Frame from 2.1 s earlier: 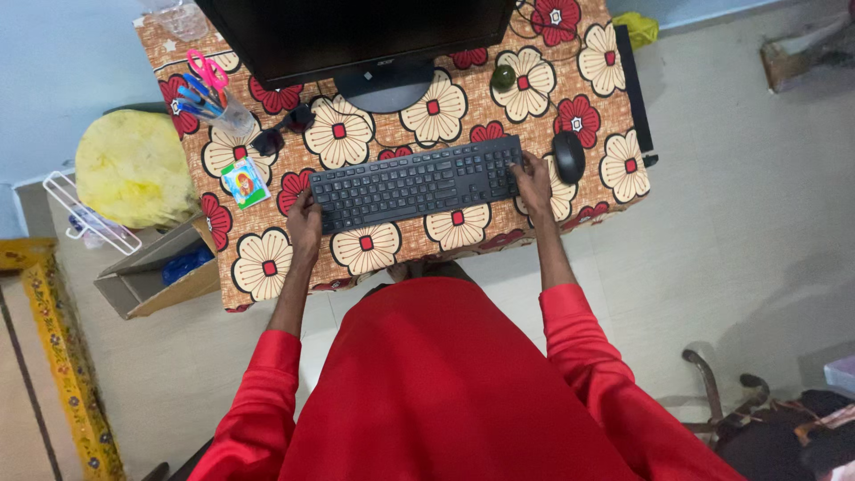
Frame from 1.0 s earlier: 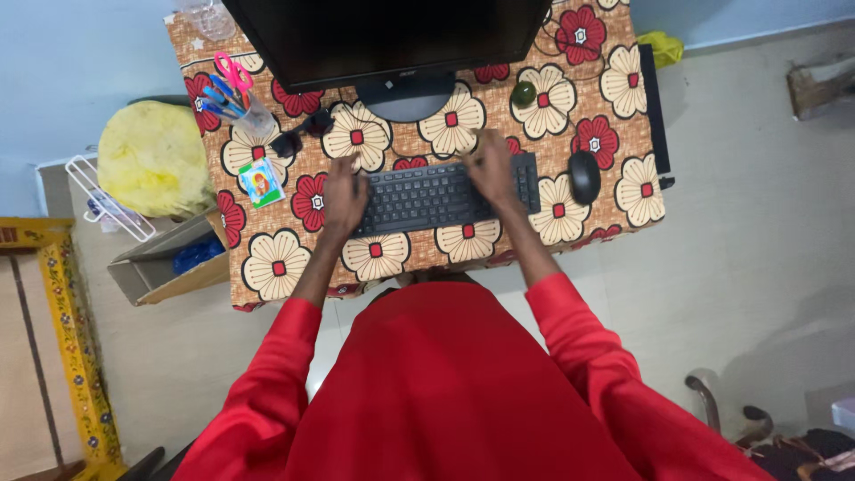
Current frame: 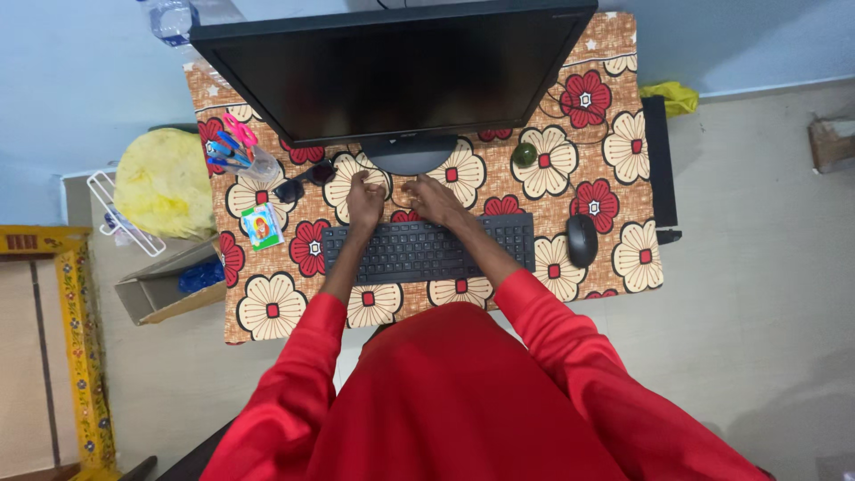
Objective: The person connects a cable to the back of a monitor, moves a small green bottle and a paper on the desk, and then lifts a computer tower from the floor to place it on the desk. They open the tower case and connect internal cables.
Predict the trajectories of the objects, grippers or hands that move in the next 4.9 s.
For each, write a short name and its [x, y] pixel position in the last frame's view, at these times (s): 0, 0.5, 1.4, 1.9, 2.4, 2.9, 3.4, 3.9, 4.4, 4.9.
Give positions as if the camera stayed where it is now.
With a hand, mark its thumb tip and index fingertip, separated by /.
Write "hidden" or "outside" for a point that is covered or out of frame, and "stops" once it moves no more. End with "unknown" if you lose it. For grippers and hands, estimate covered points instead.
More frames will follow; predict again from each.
black monitor: [398, 77] [398, 77] [403, 99] [409, 98] [405, 101] [414, 117] [407, 138] [405, 147] stops
black USB cable: [391, 191] outside outside outside outside outside outside outside [347, 65] [361, 88]
left hand: [381, 189]/[367, 174] [312, 159]/[304, 141] outside outside outside outside [326, 39]/[301, 12] [334, 55]/[306, 26] [330, 49]/[304, 19] [331, 49]/[306, 16]
right hand: [411, 201]/[405, 185] [481, 175]/[475, 162] outside outside outside outside [383, 35]/[388, 3] outside [367, 90]/[347, 92] [369, 101]/[368, 95]

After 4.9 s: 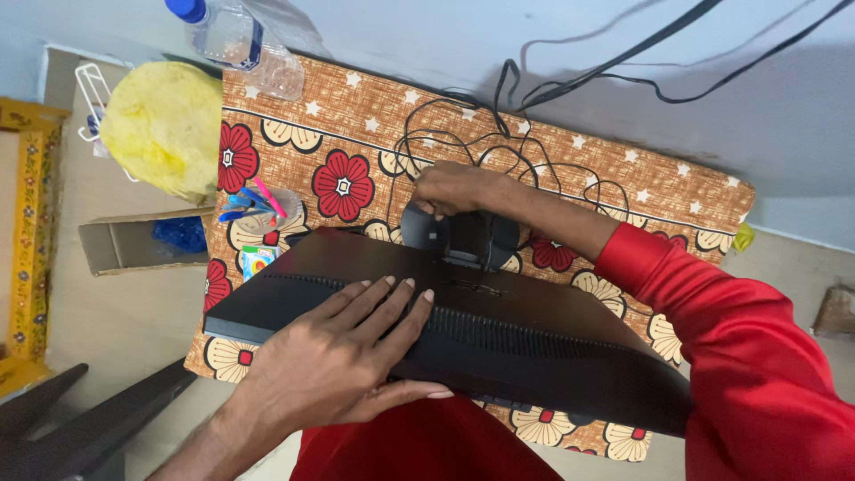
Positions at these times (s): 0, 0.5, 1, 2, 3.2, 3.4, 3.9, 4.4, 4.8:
black monitor: [457, 331] [461, 331] [463, 327] [480, 310] [491, 280] [491, 278] [487, 264] [491, 277] [494, 287]
black USB cable: [434, 220] [453, 216] [468, 238] [480, 237] [502, 223] [499, 229] [489, 240] [484, 210] [515, 215]
left hand: [438, 395]/[418, 294] [446, 397]/[425, 295] [450, 392]/[424, 296] [472, 374]/[438, 279] [485, 319]/[459, 238] [490, 325]/[464, 242] [482, 326]/[454, 251] [497, 327]/[465, 226] [511, 342]/[493, 254]
right hand: [435, 214]/[436, 208] [465, 210]/[463, 206] [470, 237]/[475, 233] [475, 224]/[473, 223] [480, 218]/[478, 221] [479, 219]/[475, 220] [475, 217]/[472, 216] [470, 198]/[468, 200] [515, 193]/[504, 173]

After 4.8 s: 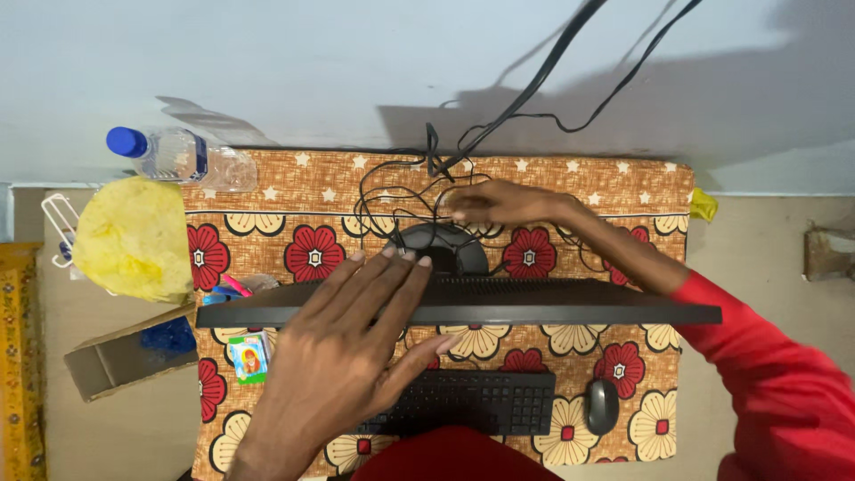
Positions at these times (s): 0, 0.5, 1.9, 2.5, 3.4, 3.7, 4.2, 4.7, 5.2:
black monitor: [457, 303] [437, 241] [415, 212] stops
black computer mouse: [601, 406] [601, 406] [601, 406] [601, 406] [592, 367] [583, 363] [549, 367] [546, 362] [540, 357]
left hand: [446, 338]/[414, 267] [444, 287]/[408, 263] [405, 391]/[403, 356] [424, 404]/[421, 368] [559, 397]/[566, 358] [553, 411]/[565, 354] [572, 413]/[585, 366] [596, 417]/[603, 388] [597, 417]/[600, 384]
right hand: [459, 216]/[449, 201] [618, 258]/[619, 247] [476, 365]/[515, 337] [481, 387]/[499, 357] [585, 387]/[616, 357] [585, 391]/[617, 361] [585, 384]/[605, 359] [598, 231]/[598, 226] [570, 228]/[569, 219]

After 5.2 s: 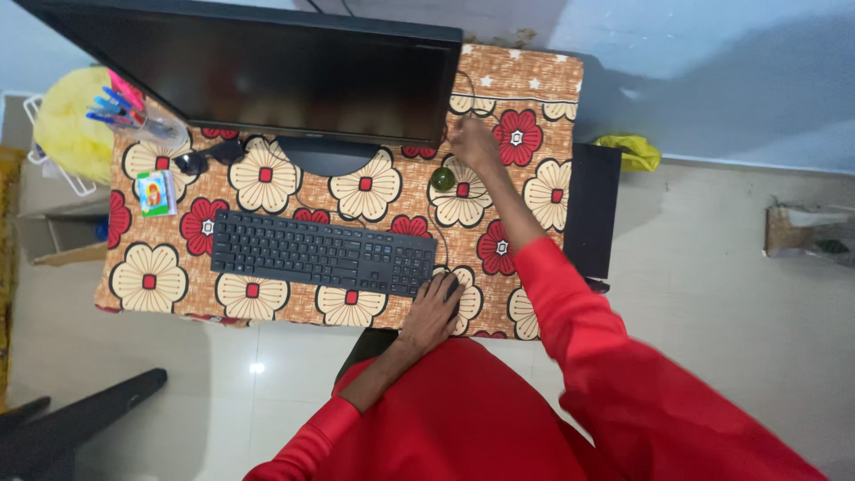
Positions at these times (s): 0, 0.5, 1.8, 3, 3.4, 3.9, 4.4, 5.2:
black computer mouse: [448, 290] [427, 303] stops
small green bottle: [444, 179] [424, 180] [366, 190] [171, 194] [175, 194] [176, 193] [166, 191] [161, 178]
dark sunglasses: [210, 158] [210, 158] [210, 158] [174, 164] [180, 167] [184, 164] [200, 164] [205, 170]
left hand: [458, 319]/[462, 284] [352, 285]/[321, 218] [339, 216]/[339, 186] [149, 212]/[127, 200] [165, 203]/[137, 193] [165, 203]/[134, 194] [155, 200]/[126, 196] [141, 191]/[108, 174]
right hand: [456, 139]/[458, 132] [417, 191]/[419, 164] [347, 198]/[350, 174] [177, 183]/[148, 151] [184, 170]/[168, 149] [183, 180]/[165, 152] [196, 187]/[188, 158] [200, 185]/[178, 154]

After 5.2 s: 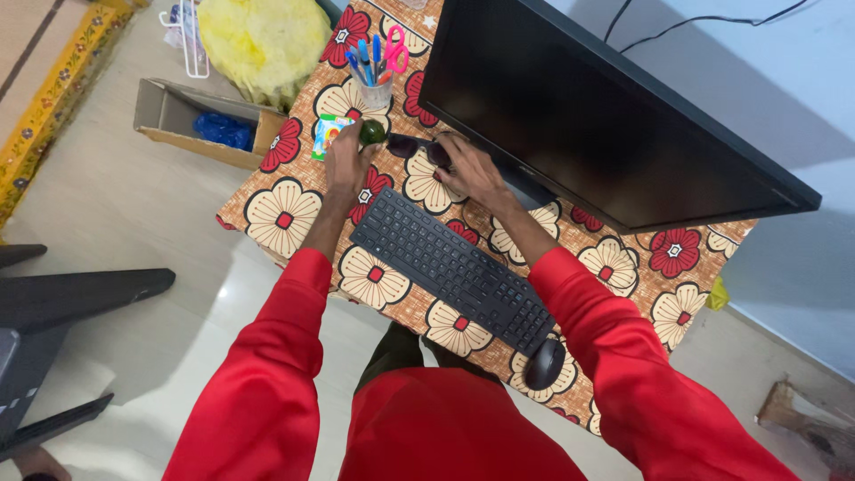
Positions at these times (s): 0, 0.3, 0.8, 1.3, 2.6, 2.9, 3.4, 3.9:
folded paper with colourful cover: [330, 135] [330, 135] [330, 135] [344, 136] [349, 155] stops
left hand: [378, 148]/[360, 119] [378, 152]/[357, 116] [324, 206]/[320, 192] [319, 155]/[328, 129] [310, 149]/[311, 137] [313, 162]/[303, 133] [308, 159]/[305, 135] [311, 150]/[307, 134]
right hand: [439, 172]/[441, 135] [434, 174]/[432, 138] [397, 231]/[398, 209] [346, 167]/[353, 143] [342, 196]/[354, 171] [325, 195]/[348, 167] [284, 206]/[291, 161] [317, 193]/[317, 165]

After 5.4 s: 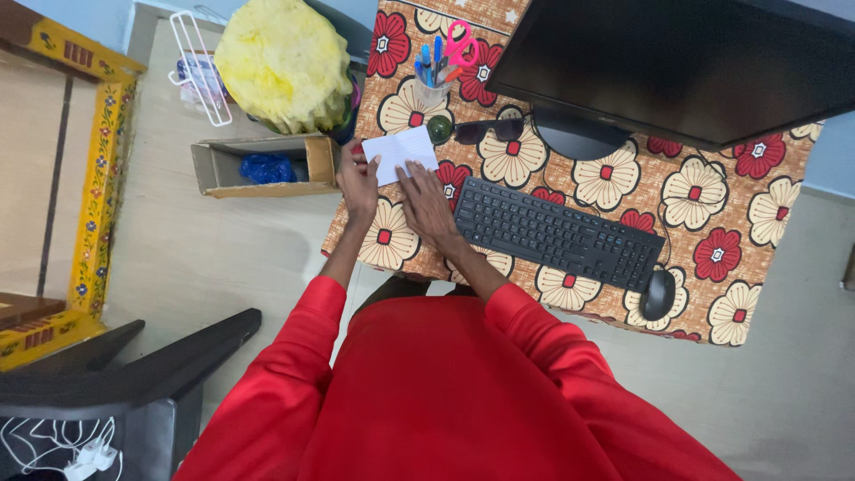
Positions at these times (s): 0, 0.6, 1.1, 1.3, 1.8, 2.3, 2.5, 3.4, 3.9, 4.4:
small green bottle: [440, 128] [440, 126] [446, 121] [421, 128] [417, 124] stops
left hand: [377, 160]/[361, 143] [383, 162]/[367, 139] [384, 158]/[367, 137] [385, 158]/[369, 138] [377, 154]/[367, 141] [384, 153]/[385, 148] [375, 156]/[373, 149] [381, 153]/[381, 144] [380, 150]/[377, 142] [409, 155]/[387, 140]
right hand: [407, 198]/[400, 166] [436, 138]/[433, 113] [446, 144]/[443, 106] [425, 145]/[420, 112] [424, 141]/[413, 108] [423, 140]/[413, 108] [425, 140]/[414, 107] [411, 182]/[413, 163] [452, 81]/[459, 75] [445, 77]/[454, 80]

